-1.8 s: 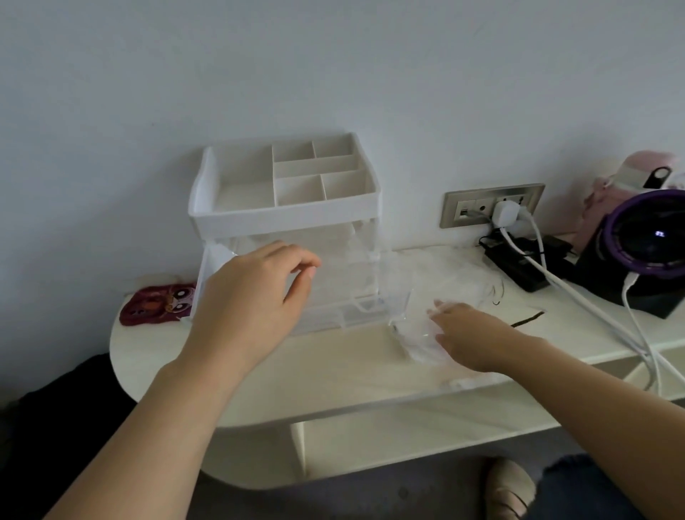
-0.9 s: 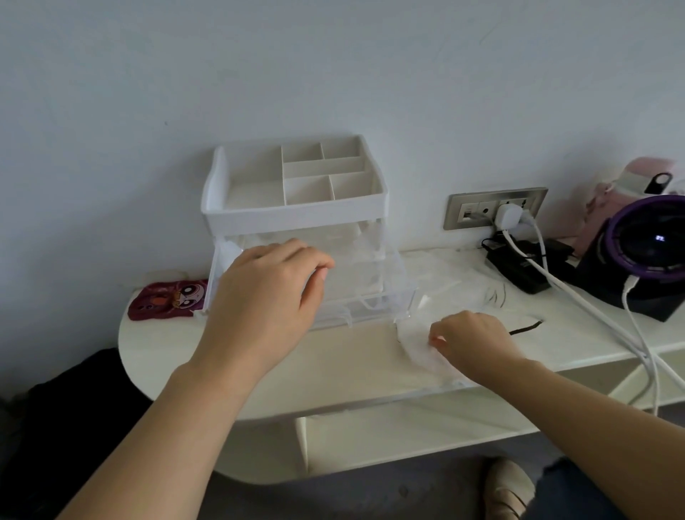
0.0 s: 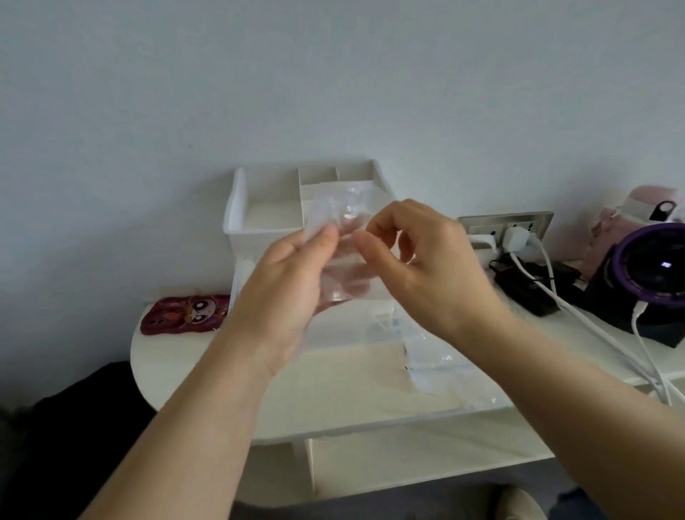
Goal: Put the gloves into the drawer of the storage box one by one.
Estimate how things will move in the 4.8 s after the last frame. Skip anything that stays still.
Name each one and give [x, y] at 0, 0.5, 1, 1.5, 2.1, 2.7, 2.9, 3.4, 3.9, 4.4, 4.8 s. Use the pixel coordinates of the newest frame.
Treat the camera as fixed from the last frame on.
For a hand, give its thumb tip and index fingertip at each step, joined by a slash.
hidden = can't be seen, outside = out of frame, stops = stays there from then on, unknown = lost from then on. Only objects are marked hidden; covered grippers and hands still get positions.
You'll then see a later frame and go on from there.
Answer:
clear plastic glove: [345, 241] [310, 296] [312, 263] [315, 273] [341, 291] [318, 292] [312, 292] [311, 301] [336, 292] [351, 291] [354, 283]
left hand: [338, 224]/[365, 220] [269, 266]/[264, 278] [276, 251]/[286, 239] [267, 259]/[259, 224] [267, 277]/[289, 268] [287, 290]/[279, 283] [291, 280]/[286, 280] [263, 261]/[275, 248] [310, 282]/[317, 271] [321, 293]/[325, 308] [369, 286]/[360, 308]
right hand: [356, 231]/[367, 245] [326, 292]/[318, 276] [302, 254]/[300, 198] [333, 230]/[336, 224] [336, 206]/[328, 200] [338, 300]/[317, 268] [316, 279]/[307, 269] [328, 321]/[314, 274] [352, 286]/[358, 270] [385, 236]/[376, 240] [471, 362]/[474, 371]

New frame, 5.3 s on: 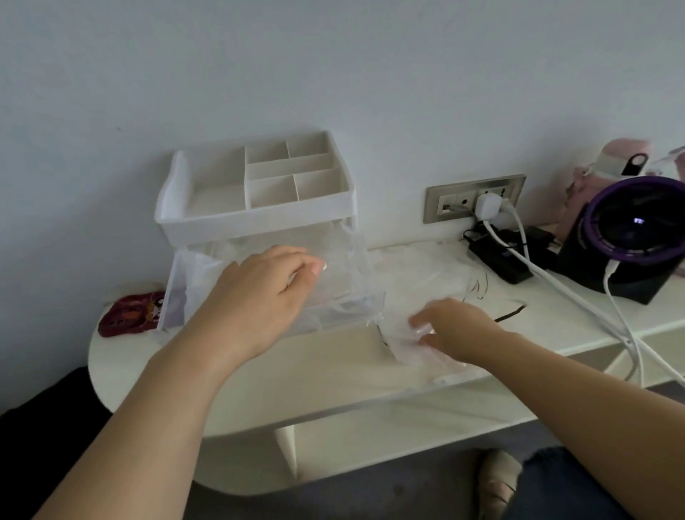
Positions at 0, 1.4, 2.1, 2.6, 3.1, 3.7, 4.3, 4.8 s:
clear plastic glove: [420, 341] [292, 252] [264, 283] [286, 286] [307, 281] stops
clear plastic glove: hidden hidden hidden hidden [416, 352] [413, 344] [416, 352] [430, 295]
left hand: [314, 256]/[326, 259] [276, 218]/[304, 217] [223, 246]/[244, 236] [266, 320]/[274, 264] [283, 287]/[309, 304] [285, 270]/[318, 272] [280, 268]/[310, 260] [281, 254]/[307, 248]
right hand: [418, 332]/[406, 319] [275, 232]/[272, 241] [268, 298]/[257, 257] [311, 312]/[284, 255] [399, 280]/[416, 292] [411, 345]/[403, 321] [417, 329]/[417, 338] [423, 245]/[422, 250]

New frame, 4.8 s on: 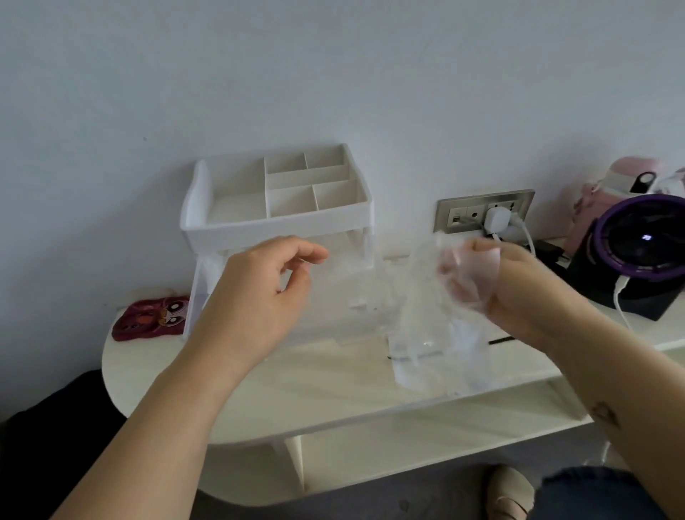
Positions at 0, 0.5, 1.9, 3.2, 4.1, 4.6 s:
clear plastic glove: [449, 306] [294, 235] [301, 292] [323, 292] [323, 292] hidden
clear plastic glove: hidden hidden [410, 363] [431, 363] [449, 332] [270, 256]
left hand: [305, 262]/[331, 257] [266, 232]/[286, 237] [297, 312]/[297, 276] [323, 318]/[331, 266] [360, 282]/[370, 271] [251, 235]/[275, 229]
right hand: [441, 257]/[441, 261] [246, 246]/[252, 260] [311, 322]/[298, 266] [420, 362]/[404, 340] [434, 284]/[436, 299] [286, 255]/[269, 252]

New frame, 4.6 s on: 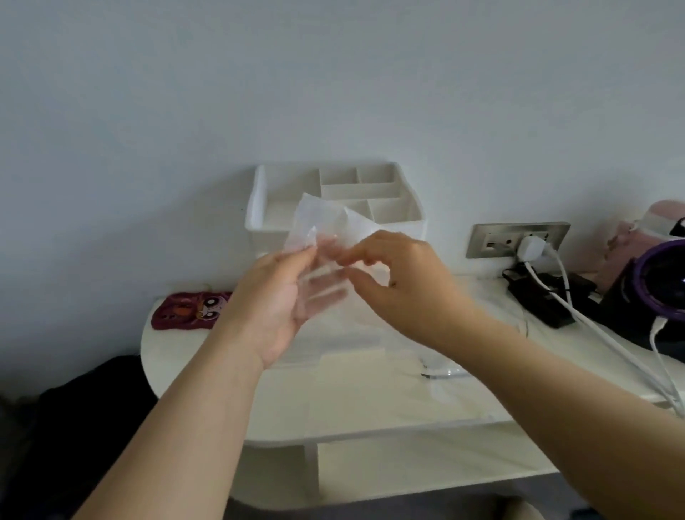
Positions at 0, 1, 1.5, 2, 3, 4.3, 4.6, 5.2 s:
clear plastic glove: [337, 263] [347, 302] [364, 298] [364, 298] [364, 298] [364, 298] [364, 298] hidden
clear plastic glove: hidden hidden [472, 384] [472, 384] [487, 402] [509, 297] [432, 294] [382, 299]
clear plastic glove: hidden hidden hidden hidden [485, 402] [511, 286] [435, 294] [541, 221]
left hand: [320, 241]/[340, 237] [335, 324]/[335, 286] [342, 306]/[337, 281] [418, 336]/[389, 308] [422, 336]/[395, 311] [487, 294]/[459, 244] [381, 213]/[424, 227] [323, 238]/[349, 234]
right hand: [350, 263]/[333, 259] [355, 322]/[343, 282] [375, 265]/[374, 259] [468, 361]/[457, 348] [469, 356]/[467, 360] [502, 222]/[488, 236] [414, 233]/[390, 254] [536, 172]/[527, 165]

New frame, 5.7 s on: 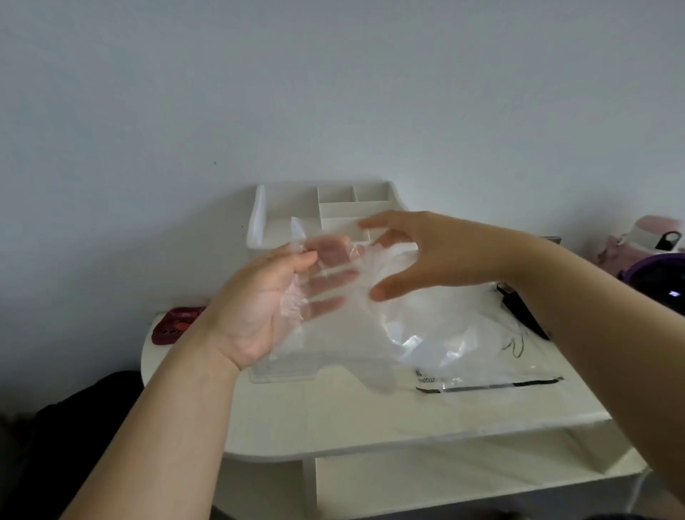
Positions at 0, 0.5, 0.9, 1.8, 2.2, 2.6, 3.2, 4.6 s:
clear plastic glove: [359, 316] [318, 303] [331, 310] [339, 316] [339, 316] [339, 316] hidden hidden
clear plastic glove: [433, 311] [412, 304] [410, 299] [411, 265] [393, 285] [388, 280] [340, 306] [347, 314]
left hand: [324, 255]/[348, 245] [259, 262]/[263, 228] [337, 318]/[342, 307] [368, 229]/[367, 270] [390, 253]/[366, 204] [315, 250]/[313, 260] [281, 290]/[274, 270] [317, 308]/[336, 286]
right hand: [368, 296]/[351, 231] [367, 252]/[360, 255] [359, 255]/[358, 228] [376, 190]/[390, 206] [359, 213]/[379, 231] [371, 250]/[380, 240] [344, 249]/[336, 236] [364, 341]/[351, 301]

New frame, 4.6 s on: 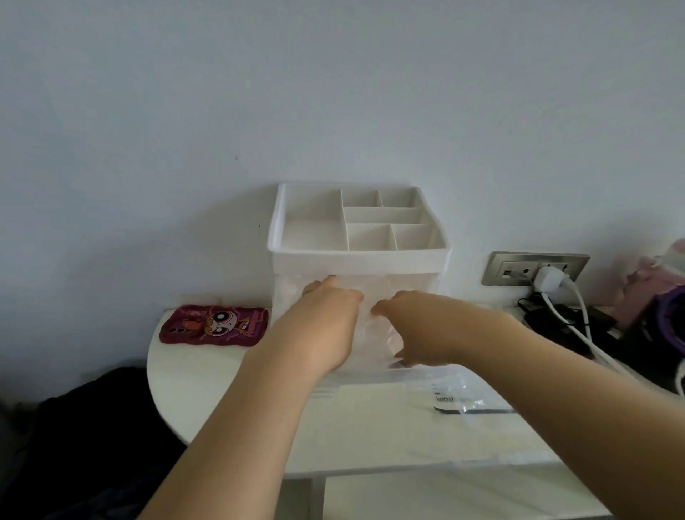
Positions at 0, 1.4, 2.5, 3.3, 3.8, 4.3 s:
clear plastic glove: [369, 327] [402, 327] hidden hidden hidden hidden
clear plastic glove: hidden [479, 409] [378, 307] [351, 320] [364, 328] [361, 320]
left hand: [339, 319]/[359, 296] [399, 318]/[399, 304] [369, 231]/[401, 245] [297, 273]/[305, 233] [359, 354]/[349, 321] [355, 353]/[329, 319]
right hand: [387, 357]/[373, 313] [498, 392]/[484, 397] [355, 248]/[345, 266] [352, 340]/[344, 318] [373, 356]/[369, 313] [377, 335]/[364, 289]

